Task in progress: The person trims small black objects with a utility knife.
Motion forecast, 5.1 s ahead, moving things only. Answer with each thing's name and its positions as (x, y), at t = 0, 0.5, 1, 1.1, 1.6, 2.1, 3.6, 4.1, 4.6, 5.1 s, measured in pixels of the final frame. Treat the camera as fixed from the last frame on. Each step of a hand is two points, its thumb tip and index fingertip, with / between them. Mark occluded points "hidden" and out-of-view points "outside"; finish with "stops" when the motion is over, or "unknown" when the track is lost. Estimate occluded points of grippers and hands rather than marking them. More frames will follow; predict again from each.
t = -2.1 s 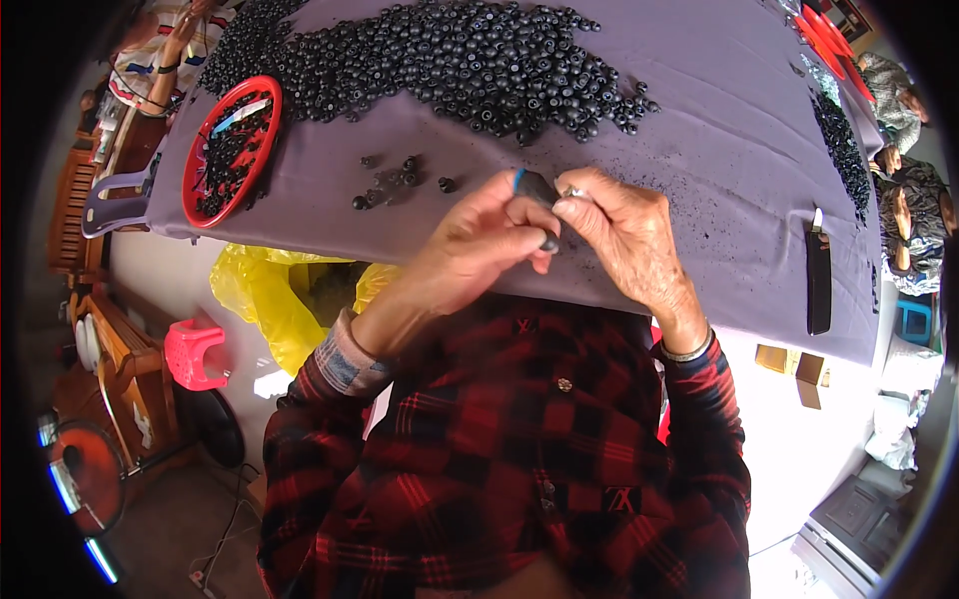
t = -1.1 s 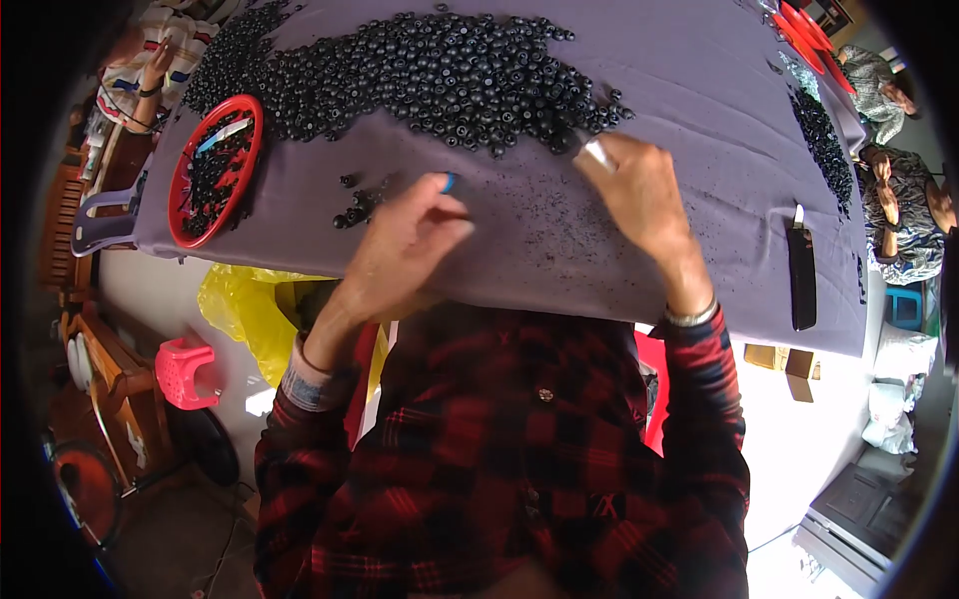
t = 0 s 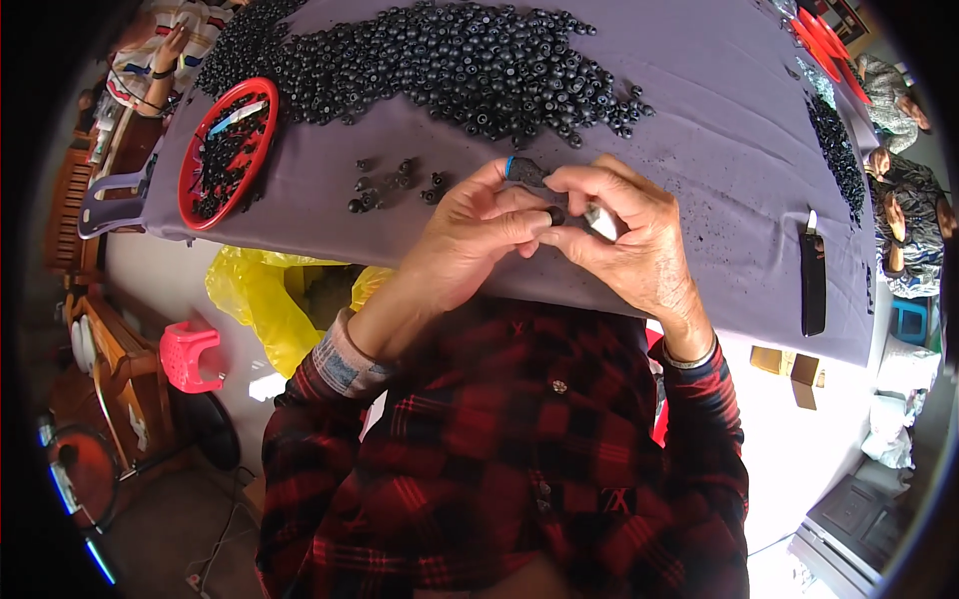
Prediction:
utility knife with blue handle: (602, 222) (598, 226) (600, 202) (576, 223) (558, 229) (595, 205) (797, 178) (796, 214) (820, 181) (662, 140)
small black bead: (554, 216) (548, 228) (534, 218) (532, 215) (531, 216) (533, 219) hidden hidden hidden hidden
left hand: (545, 216)/(547, 187) (537, 224)/(548, 189) (523, 213)/(535, 175) (521, 212)/(531, 171) (517, 212)/(530, 174) (523, 220)/(529, 176) (440, 199)/(440, 175) (438, 201)/(437, 177) (432, 199)/(430, 177) (425, 199)/(433, 177)
right hand: (554, 225)/(558, 194) (537, 241)/(544, 220) (570, 208)/(577, 200) (561, 226)/(568, 210) (538, 239)/(545, 228) (566, 215)/(571, 197) (694, 136)/(686, 137) (705, 158)/(688, 148) (729, 128)/(717, 114) (663, 157)/(654, 129)

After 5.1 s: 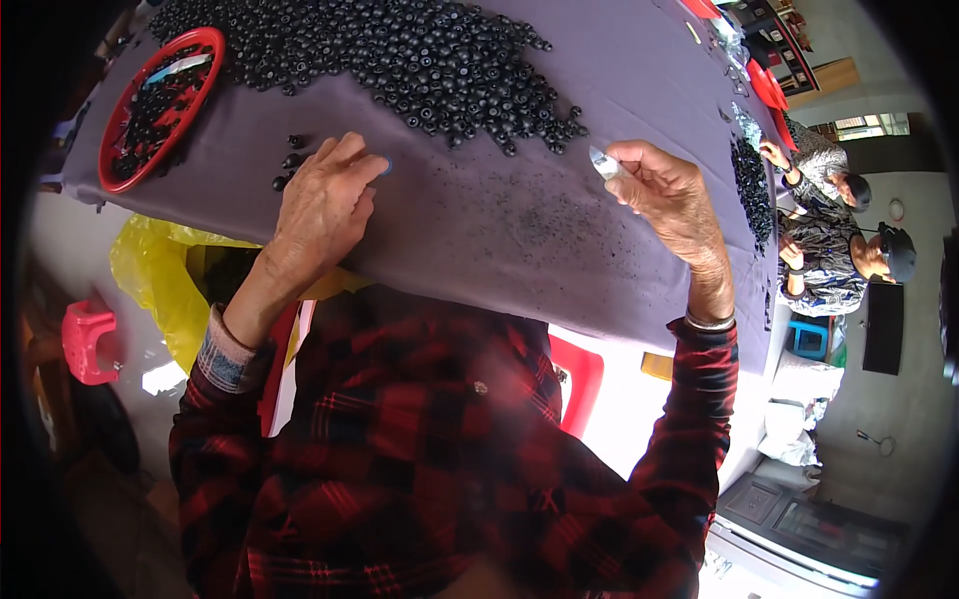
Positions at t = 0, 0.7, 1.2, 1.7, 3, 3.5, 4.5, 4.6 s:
utility knife with blue handle: (607, 165) (616, 148) (580, 150) (556, 234) (523, 219) (490, 229) (534, 222) (515, 215)
small black bead: hidden hidden hidden (524, 229) (469, 205) (471, 213) hidden hidden
left hand: (364, 191)/(377, 169) (336, 184)/(350, 161) (324, 115)/(314, 96) (509, 230)/(508, 211) (456, 196)/(465, 181) (457, 205)/(471, 183) (377, 176)/(384, 158) (362, 177)/(364, 157)
right hand: (606, 180)/(601, 154) (600, 155)/(608, 141) (561, 159)/(576, 154) (523, 228)/(528, 220) (496, 224)/(502, 216) (465, 241)/(476, 230) (524, 222)/(537, 221) (520, 219)/(527, 219)

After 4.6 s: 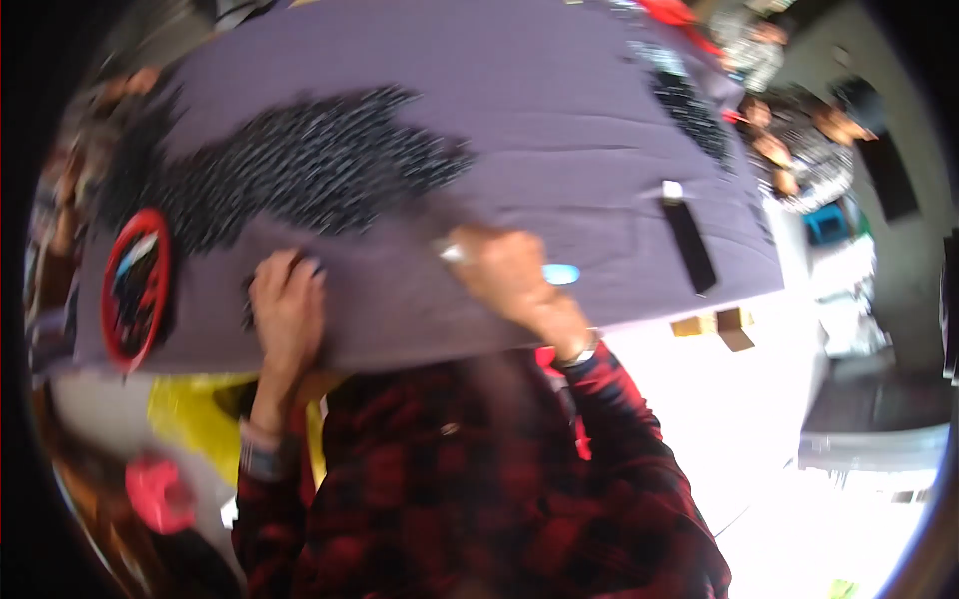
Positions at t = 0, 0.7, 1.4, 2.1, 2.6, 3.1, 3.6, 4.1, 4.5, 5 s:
utility knife with blue handle: (456, 253) (552, 307) (516, 271) (502, 246) (419, 217) (449, 268) (450, 277) (447, 256) (428, 285) (426, 291)
small black bead: hidden hidden hidden hidden hidden (418, 271) (414, 283) (404, 285) (391, 275) (398, 280)
left hand: (315, 280)/(308, 263) (274, 332)/(270, 307) (310, 310)/(309, 300) (281, 284)/(276, 277) (328, 272)/(315, 254) (399, 273)/(400, 258) (393, 276)/(402, 258) (390, 279)/(402, 254) (373, 274)/(379, 243) (381, 279)/(387, 250)
right hand: (461, 255)/(468, 252) (473, 282)/(478, 269) (506, 286)/(515, 280) (486, 254)/(497, 245) (412, 230)/(421, 212) (418, 284)/(408, 261) (405, 299)/(405, 276) (405, 276)/(401, 279) (415, 292)/(417, 280) (409, 306)/(425, 290)

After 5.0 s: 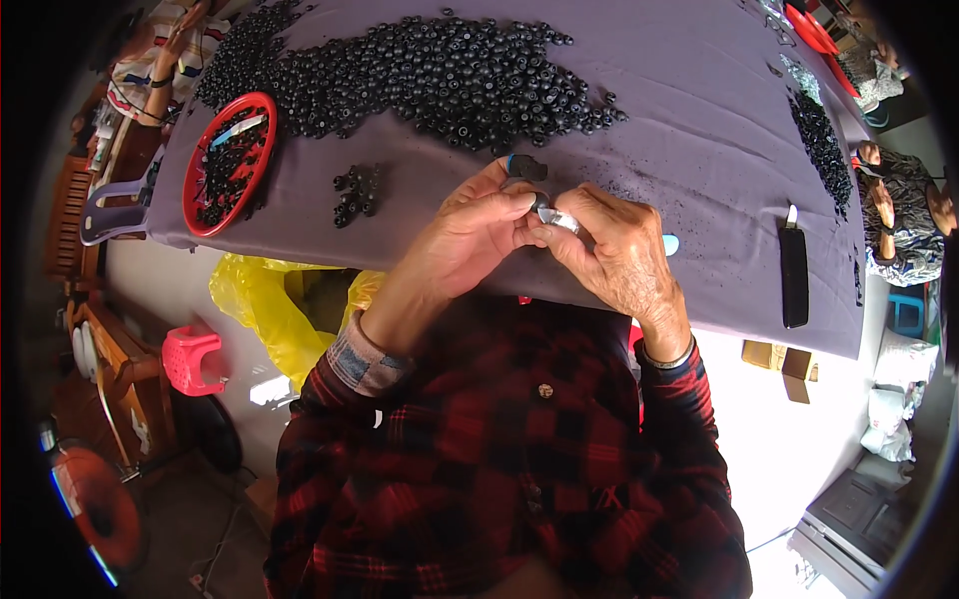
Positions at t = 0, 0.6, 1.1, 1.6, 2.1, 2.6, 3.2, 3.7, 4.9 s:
utility knife with blue handle: (562, 220) (577, 178) (525, 154) (530, 162) (572, 205) (575, 195) (546, 215) (543, 194) (544, 135)
small black bead: hidden hidden hidden (494, 166) (527, 208) (525, 212) (521, 202) (530, 228) hidden
left hand: (521, 195)/(533, 168) (519, 201)/(525, 182) (389, 188)/(380, 174) (464, 178)/(465, 157) (516, 198)/(533, 158) (520, 205)/(535, 169) (507, 191)/(516, 163) (523, 212)/(537, 174) (413, 186)/(400, 169)
right hand: (540, 229)/(560, 219) (577, 181)/(576, 182) (514, 163)/(526, 152) (504, 167)/(515, 158) (518, 228)/(517, 202) (527, 208)/(523, 210) (528, 223)/(537, 212) (539, 204)/(541, 201) (533, 147)/(552, 141)

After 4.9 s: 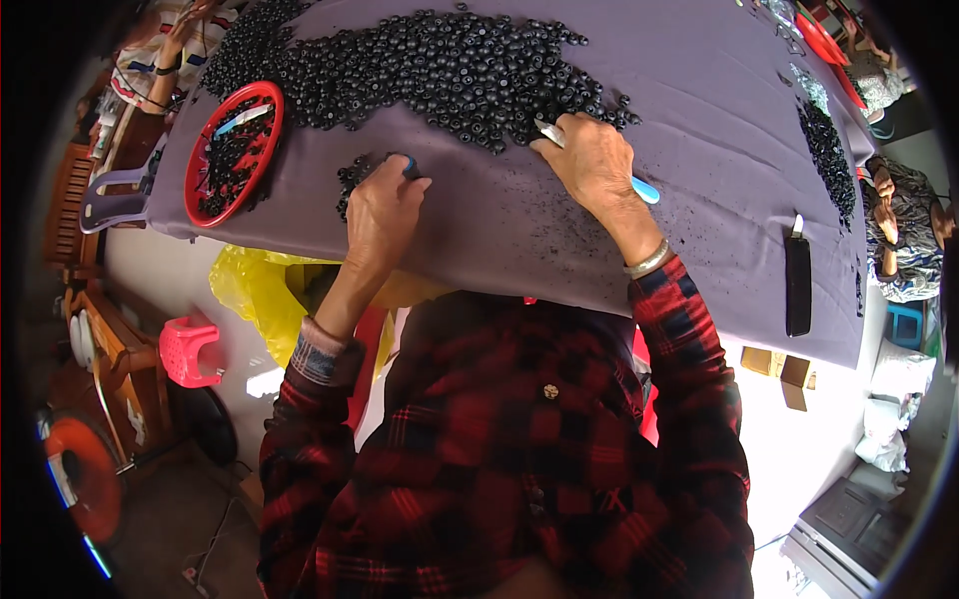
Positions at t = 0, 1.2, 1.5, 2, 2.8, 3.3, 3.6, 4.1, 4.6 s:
utility knife with blue handle: (554, 135) (563, 225) (580, 226) (591, 217) (563, 230) (562, 230) (592, 181) (575, 243) (576, 143)
small black bead: hidden hidden (543, 222) (540, 231) (531, 210) (533, 213) (553, 262) (542, 238) hidden
left hand: (421, 182)/(408, 165) (536, 218)/(533, 191) (533, 218)/(539, 197) (531, 221)/(546, 202) (520, 193)/(528, 191) (522, 202)/(529, 194) (537, 237)/(549, 216) (529, 235)/(540, 206) (438, 209)/(430, 193)
right hand: (544, 146)/(562, 141) (550, 226)/(546, 206) (539, 230)/(543, 209) (543, 231)/(544, 227) (540, 238)/(545, 221) (543, 237)/(547, 223) (580, 190)/(577, 185) (535, 250)/(544, 236) (565, 151)/(584, 149)

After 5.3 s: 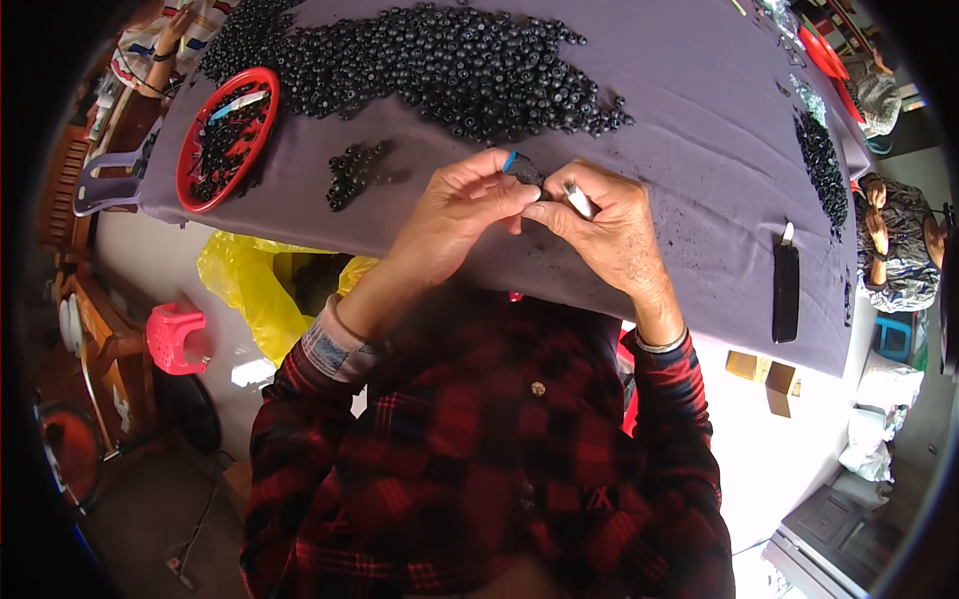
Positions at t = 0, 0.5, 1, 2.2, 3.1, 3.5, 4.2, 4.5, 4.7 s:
utility knife with blue handle: (578, 201) (573, 223) (594, 212) (496, 135) (574, 217) (603, 208) (545, 235) (596, 172) (576, 191)
small black bead: (544, 195) (543, 212) (543, 224) hidden hidden hidden hidden hidden hidden
small black bead: hidden hidden hidden hidden (535, 224) (530, 219) (522, 219) (541, 276) (519, 230)
left hand: (528, 188)/(530, 180) (530, 197)/(537, 188) (535, 214)/(549, 184) (414, 171)/(404, 148) (520, 219)/(537, 189) (523, 216)/(535, 194) (507, 212)/(517, 205) (525, 259)/(529, 251) (513, 227)/(517, 217)
right hand: (532, 207)/(554, 202) (526, 227)/(535, 197) (545, 219)/(540, 216) (486, 148)/(502, 135) (525, 234)/(532, 220) (562, 209)/(560, 208) (525, 248)/(533, 230) (574, 185)/(574, 183) (570, 204)/(576, 193)

